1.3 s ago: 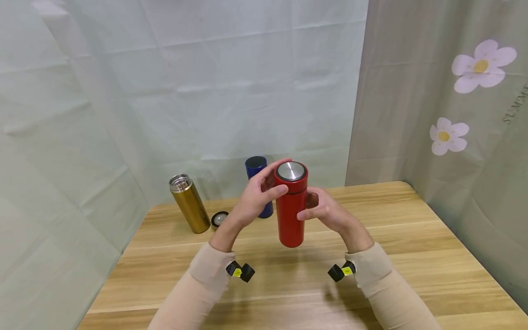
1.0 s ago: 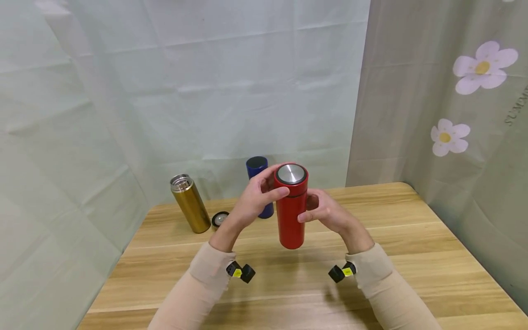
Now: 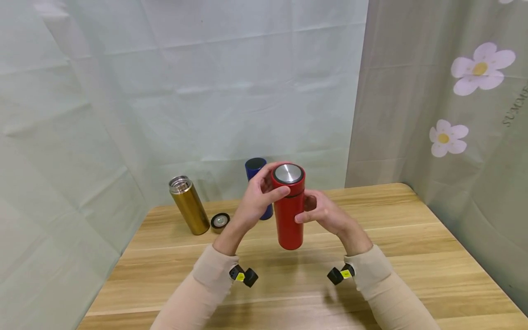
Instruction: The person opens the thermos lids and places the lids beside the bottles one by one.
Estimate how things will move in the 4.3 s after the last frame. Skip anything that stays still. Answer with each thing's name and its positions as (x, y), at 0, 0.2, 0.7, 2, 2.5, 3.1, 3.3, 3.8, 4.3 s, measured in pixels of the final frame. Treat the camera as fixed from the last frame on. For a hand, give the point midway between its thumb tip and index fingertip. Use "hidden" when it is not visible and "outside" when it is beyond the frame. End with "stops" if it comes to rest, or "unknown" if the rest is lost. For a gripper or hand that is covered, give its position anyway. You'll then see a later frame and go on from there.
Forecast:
red thermos bottle: (290, 220) (289, 219) (288, 220) (292, 213) (296, 208) (302, 199) (306, 196) (312, 191) (325, 184)
red thermos lid with steel top: (288, 177) (287, 176) (286, 179) (274, 163) (269, 164) (267, 170) (270, 175) (283, 186) (291, 193)
left hand: (278, 175) (277, 174) (279, 178) (266, 160) (262, 158) (259, 167) (262, 169) (276, 184) (284, 192)
right hand: (280, 208) (281, 208) (279, 208) (282, 200) (285, 196) (292, 188) (296, 186) (304, 179) (317, 172)

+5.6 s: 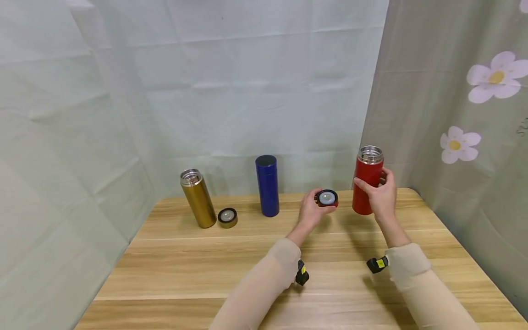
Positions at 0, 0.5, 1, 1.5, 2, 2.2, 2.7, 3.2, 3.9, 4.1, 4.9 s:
red thermos bottle: (366, 184) (369, 187) (371, 189) stops
red thermos lid with steel top: (327, 199) (333, 201) (340, 205) (345, 207) stops
left hand: (320, 199) (328, 202) (334, 207) (339, 210) (338, 210) (337, 207) (328, 197) (316, 193) (294, 187) (283, 186) (256, 183)
right hand: (361, 171) (365, 175) (367, 178) (369, 182) (368, 184) (370, 181) (377, 173) (381, 166) (338, 175) (330, 180) (309, 185)

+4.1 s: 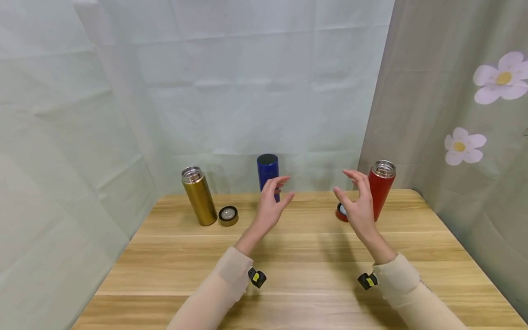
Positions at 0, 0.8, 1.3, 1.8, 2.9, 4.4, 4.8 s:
left hand: (284, 185) (257, 181) (252, 182) (251, 182) (254, 180) (261, 183) (266, 184)
right hand: (331, 180) (311, 185) (304, 187) (300, 188) (289, 174) (289, 170) (290, 168)

